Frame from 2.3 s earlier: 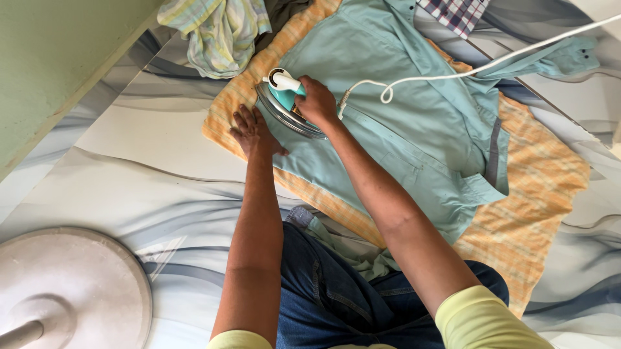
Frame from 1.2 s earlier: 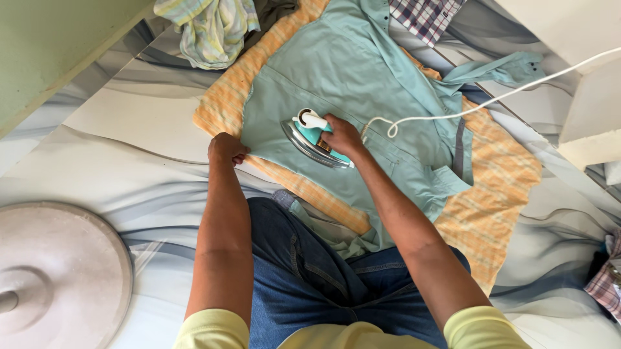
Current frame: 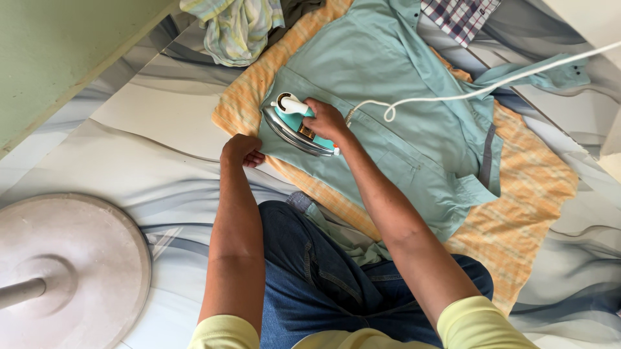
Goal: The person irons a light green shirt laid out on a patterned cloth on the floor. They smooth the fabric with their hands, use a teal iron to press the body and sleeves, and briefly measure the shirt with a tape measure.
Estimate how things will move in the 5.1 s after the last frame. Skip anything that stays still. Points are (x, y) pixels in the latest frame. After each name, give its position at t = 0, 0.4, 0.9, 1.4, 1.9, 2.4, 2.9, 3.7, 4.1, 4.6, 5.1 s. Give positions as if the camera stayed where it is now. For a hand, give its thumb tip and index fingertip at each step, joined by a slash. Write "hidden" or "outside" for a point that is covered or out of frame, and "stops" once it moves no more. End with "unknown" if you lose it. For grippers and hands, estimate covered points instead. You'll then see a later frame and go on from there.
teal and white iron: (296, 126) (308, 138) (294, 145) (321, 156) (362, 176) (362, 191) (401, 214) (430, 203) (417, 185) (454, 203) (451, 196)
light green shirt: (383, 114) (375, 105) (377, 111) (391, 130) stops
left hand: (259, 148)/(261, 152) (262, 153)/(259, 154) (258, 151)/(256, 155) (261, 109)/(253, 111) (301, 143)/(310, 127) (303, 162)/(309, 128) (302, 165)/(310, 124) (326, 174)/(323, 120) (323, 175)/(320, 120) (318, 181)/(318, 123) (313, 179)/(313, 121)
right hand: (306, 120)/(304, 109) (317, 134)/(311, 119) (304, 140)/(298, 127) (331, 152)/(326, 140) (368, 175)/(367, 162) (369, 192)/(366, 180) (412, 217)/(407, 201) (437, 198)/(446, 192) (422, 173)/(429, 169) (461, 200)/(461, 187) (453, 193)/(456, 181)

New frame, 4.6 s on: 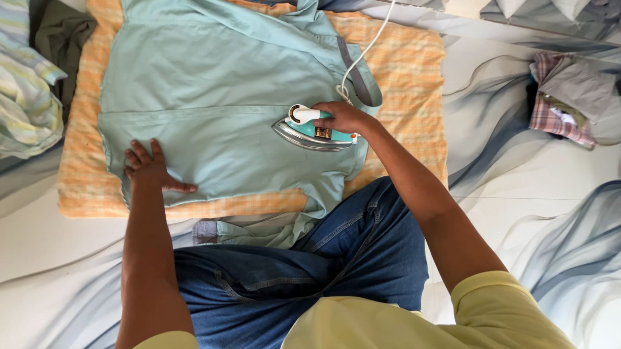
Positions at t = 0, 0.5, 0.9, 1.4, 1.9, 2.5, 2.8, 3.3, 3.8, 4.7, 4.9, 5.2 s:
teal and white iron: (312, 130) (316, 123) (317, 133) (272, 131) (301, 126) (315, 129) (305, 123) (282, 113) (309, 129) (427, 108) (429, 117) (427, 121)
right hand: (314, 125)/(310, 111) (306, 122)/(305, 108) (307, 127)/(309, 115) (273, 119)/(279, 104) (303, 123)/(304, 108) (307, 124)/(312, 112) (295, 116)/(302, 105) (273, 107)/(278, 96) (305, 127)/(308, 114) (428, 117)/(436, 103) (429, 129)/(438, 119) (424, 130)/(433, 120)

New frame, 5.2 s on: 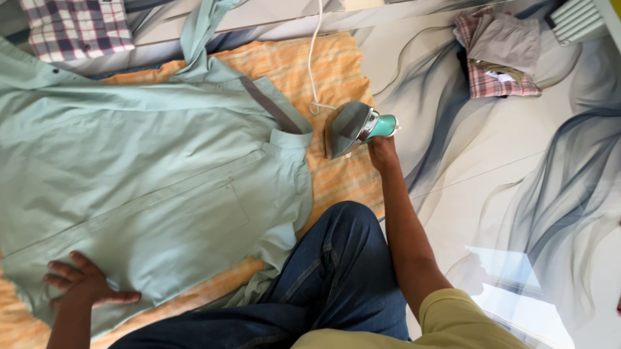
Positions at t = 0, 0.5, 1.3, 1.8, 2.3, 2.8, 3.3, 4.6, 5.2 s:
teal and white iron: (359, 128) (361, 121) (336, 122) stops
light green shirt: (150, 179) (150, 179) (150, 179) (166, 179) (163, 179) (155, 182) (144, 187) (160, 189) (158, 190)
left hand: (138, 295)/(69, 254) (147, 285)/(76, 245) (143, 225)/(108, 201) (147, 224)/(109, 199) (145, 225)/(107, 201) (140, 223)/(110, 202) (188, 157)/(197, 146) (28, 223)/(29, 221) (33, 236)/(35, 227)
right hand: (364, 133)/(369, 120) (367, 128)/(369, 124) (239, 135)/(242, 132) (220, 89)/(217, 80) (216, 97)/(215, 88) (218, 152)/(201, 153) (219, 158)/(201, 155) (254, 133)/(240, 120) (261, 121)/(252, 119)

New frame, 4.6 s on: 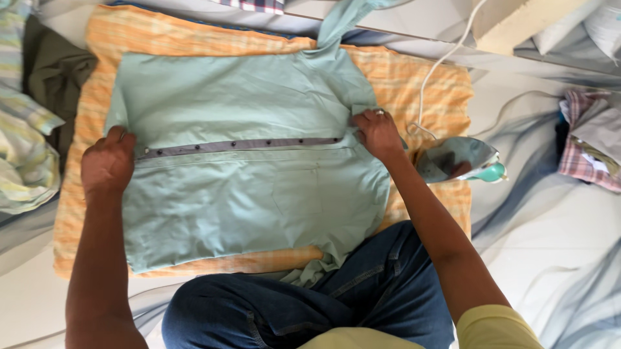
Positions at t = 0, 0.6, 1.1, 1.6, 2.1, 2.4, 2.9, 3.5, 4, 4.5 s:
light green shirt: (250, 155) (247, 155) (243, 160) (240, 159) (237, 154) (239, 154) (237, 149) (232, 144) (230, 148) (256, 152)
left hand: (128, 147)/(130, 145) (127, 160)/(131, 152) (120, 159)/(122, 157) (123, 163)/(117, 150) (374, 132)/(380, 123) (390, 147)/(386, 135) (391, 118)/(377, 133) (373, 94)/(366, 102) (381, 111)/(375, 105) (227, 173)/(228, 148)
right hand: (361, 135)/(355, 118) (371, 125)/(364, 120) (376, 126)/(373, 118) (376, 129)/(384, 119) (374, 162)/(376, 151) (391, 153)/(388, 166) (385, 155)/(374, 154) (358, 177)/(358, 163) (359, 163)/(365, 161) (381, 152)/(383, 150)

